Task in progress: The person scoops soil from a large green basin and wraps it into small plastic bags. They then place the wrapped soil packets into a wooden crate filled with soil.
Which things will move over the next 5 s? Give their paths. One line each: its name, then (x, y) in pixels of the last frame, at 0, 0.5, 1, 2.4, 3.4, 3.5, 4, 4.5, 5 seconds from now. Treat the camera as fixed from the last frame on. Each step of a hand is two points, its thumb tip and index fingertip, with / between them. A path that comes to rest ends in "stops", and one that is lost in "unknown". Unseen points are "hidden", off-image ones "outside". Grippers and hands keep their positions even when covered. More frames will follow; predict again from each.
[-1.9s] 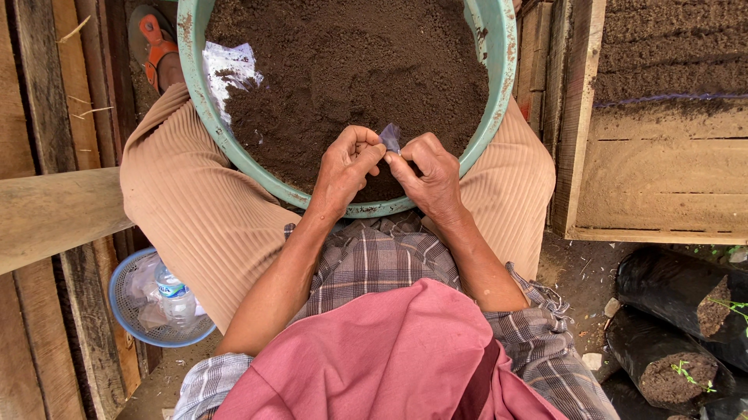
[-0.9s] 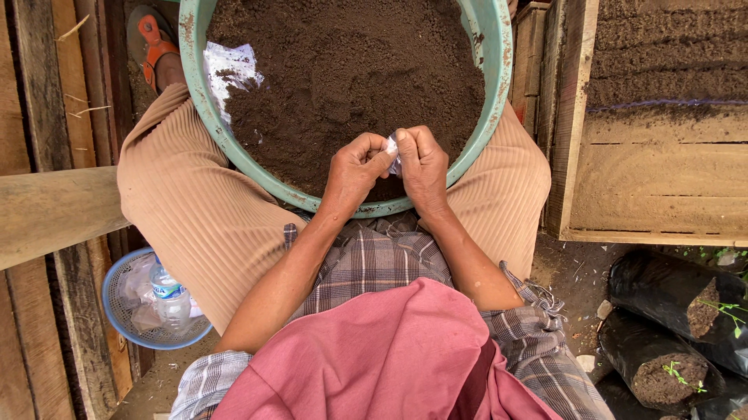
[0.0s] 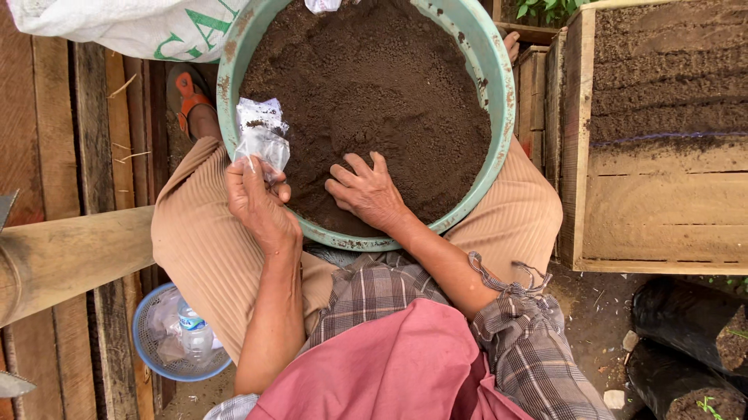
small purple plastic bag: (264, 150) (292, 158) (276, 147) (405, 168) (387, 157) (392, 159) (386, 163) (373, 155) (373, 164)
left hand: (247, 162)/(254, 165) (282, 163)/(280, 168) (265, 157)/(263, 158) (396, 161)/(399, 159) (385, 168)/(387, 153) (389, 170)/(388, 145) (368, 154)/(371, 141) (359, 150)/(359, 132) (366, 160)/(371, 147)
right hand: (333, 193)/(331, 182) (346, 137)/(356, 137) (295, 100)/(307, 101) (444, 106)/(429, 112) (402, 153)/(392, 147) (407, 165)/(402, 151) (414, 149)/(398, 131) (397, 154)/(388, 140) (381, 157)/(369, 148)

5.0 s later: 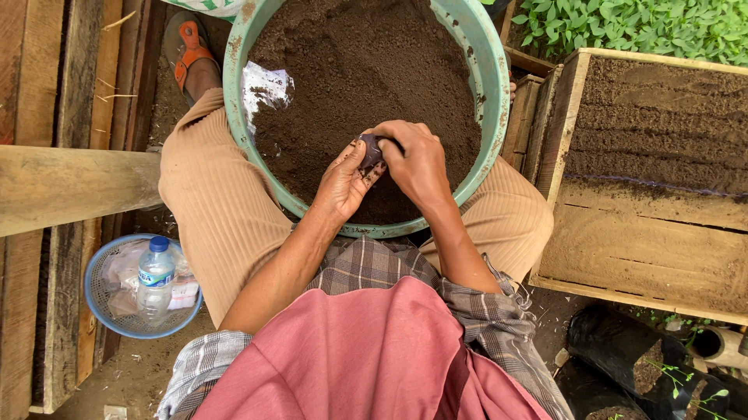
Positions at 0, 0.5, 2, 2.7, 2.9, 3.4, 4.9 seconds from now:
small purple plastic bag: (369, 150) (409, 145) hidden hidden hidden hidden hidden
small purple plastic bag: hidden hidden (360, 141) (373, 158) (375, 162) (370, 163) (373, 151)
left hand: (362, 145)/(369, 134) (347, 136)/(355, 120) (340, 126)/(343, 121) (369, 154)/(366, 153) (374, 160)/(371, 157) (360, 156)/(364, 152) (372, 148)/(373, 145)
right hand: (380, 145)/(371, 134) (399, 143)/(407, 127) (443, 135)/(431, 125) (406, 146)/(399, 131) (398, 147)/(389, 137) (393, 154)/(387, 151) (386, 158)/(385, 153)

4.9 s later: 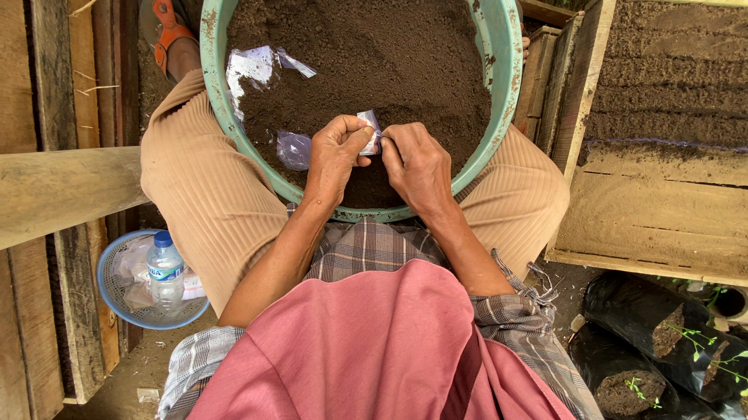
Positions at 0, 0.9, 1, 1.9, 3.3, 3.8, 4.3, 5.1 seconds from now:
small purple plastic bag: (370, 133) (398, 127) (397, 123) (398, 128) (380, 124) (385, 127) (374, 117) (379, 122)
left hand: (370, 130)/(371, 126) (291, 112)/(280, 89) (335, 126)/(334, 111) (396, 119)/(399, 119) (370, 132)/(369, 103) (371, 122)/(373, 104) (357, 112)/(361, 93) (371, 122)/(372, 109)
right hand: (385, 141)/(384, 136) (401, 130)/(399, 131) (398, 128)/(397, 134) (412, 94)/(424, 97) (390, 126)/(388, 116) (390, 126)/(384, 104) (398, 133)/(391, 116) (392, 117)/(387, 111)

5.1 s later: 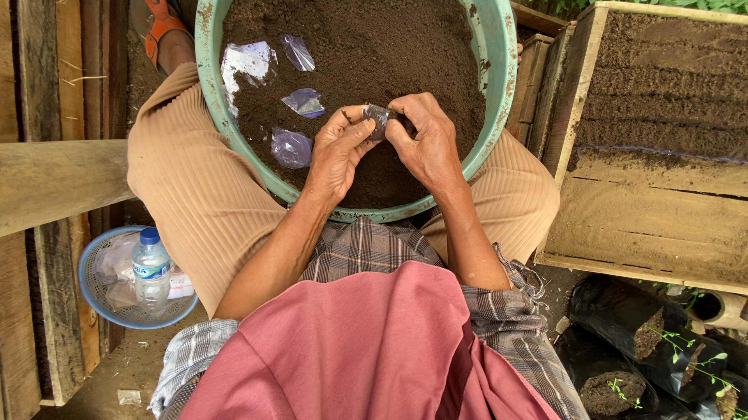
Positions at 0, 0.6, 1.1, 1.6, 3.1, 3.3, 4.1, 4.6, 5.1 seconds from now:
small purple plastic bag: (378, 121) (368, 133) (366, 119) (369, 116) (377, 117) (398, 117) (582, 156) (578, 150) hidden
small purple plastic bag: (304, 103) (304, 103) (304, 103) (304, 103) (304, 103) (304, 103) (315, 96) (369, 121) (383, 129)
left hand: (369, 121)/(371, 109) (358, 121)/(358, 116) (346, 108)/(355, 94) (349, 109)/(357, 93) (371, 118)/(375, 101) (369, 117)/(376, 96) (302, 97)/(294, 64) (362, 121)/(359, 111) (383, 131)/(383, 127)
right hand: (392, 117)/(387, 111) (382, 123)/(379, 120) (392, 132)/(393, 98) (391, 123)/(386, 107) (394, 104)/(400, 84) (391, 111)/(399, 97) (584, 161)/(592, 150) (578, 154)/(588, 153) (401, 129)/(394, 119)

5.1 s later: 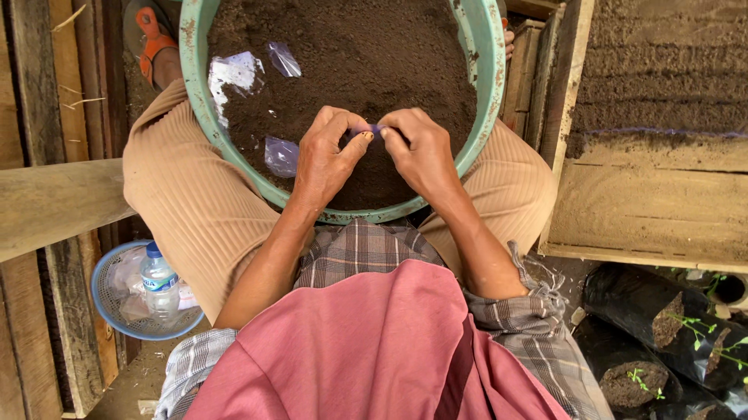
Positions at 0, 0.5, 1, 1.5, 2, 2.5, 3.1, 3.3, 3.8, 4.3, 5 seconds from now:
small purple plastic bag: (368, 131) (366, 132) (369, 123) (365, 122) (365, 106) (366, 125) (362, 120) (352, 121) (340, 110) (352, 125) (589, 136)
left hand: (368, 132)/(368, 128) (360, 128)/(358, 117) (367, 129)/(369, 128) (359, 118)/(362, 122) (359, 110)/(361, 113) (355, 129)/(341, 134) (340, 119)/(343, 103) (334, 115)/(343, 103) (325, 108)/(329, 95) (346, 125)/(352, 115) (276, 156)/(256, 140)
right hand: (387, 128)/(379, 120) (381, 130)/(378, 128) (371, 135)/(383, 145) (374, 81)/(387, 80) (397, 29)/(390, 32) (361, 35)/(360, 60) (375, 110)/(366, 103) (367, 100)/(350, 94) (366, 114)/(359, 106) (369, 113)/(357, 93) (581, 138)/(598, 123)

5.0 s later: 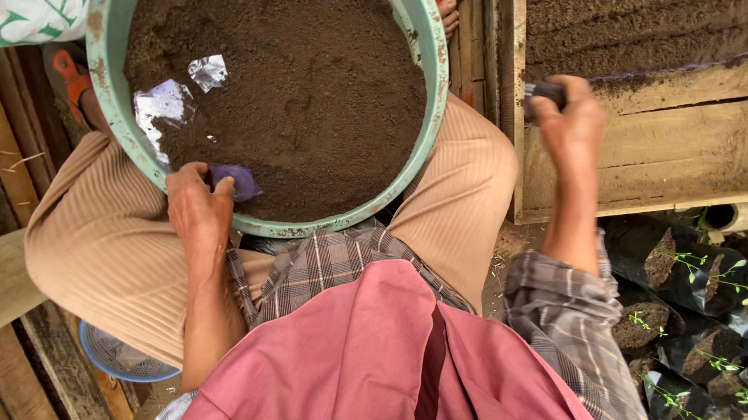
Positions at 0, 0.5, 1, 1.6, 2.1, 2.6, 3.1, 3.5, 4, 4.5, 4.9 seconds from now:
small purple plastic bag: (235, 182) (236, 175) (219, 165) (228, 168) (247, 150) (260, 142) (279, 124) (278, 138) (256, 138) (266, 149) (256, 143)
left hand: (229, 181)/(205, 169) (212, 166)/(211, 162) (196, 166)/(201, 161) (205, 163)/(213, 169) (252, 164)/(244, 162) (258, 139)/(260, 132) (280, 131)/(282, 129) (279, 145)/(278, 149) (261, 145)/(256, 124) (247, 143)/(256, 127) (250, 139)/(249, 117)
right hand: (534, 102)/(548, 83) (548, 105)/(560, 92) (543, 90)/(560, 81) (258, 161)/(247, 153) (263, 165)/(273, 167) (298, 154)/(291, 120) (300, 58)/(296, 72) (221, 55)/(223, 74) (274, 144)/(260, 123) (270, 132)/(261, 130) (272, 131)/(252, 107)

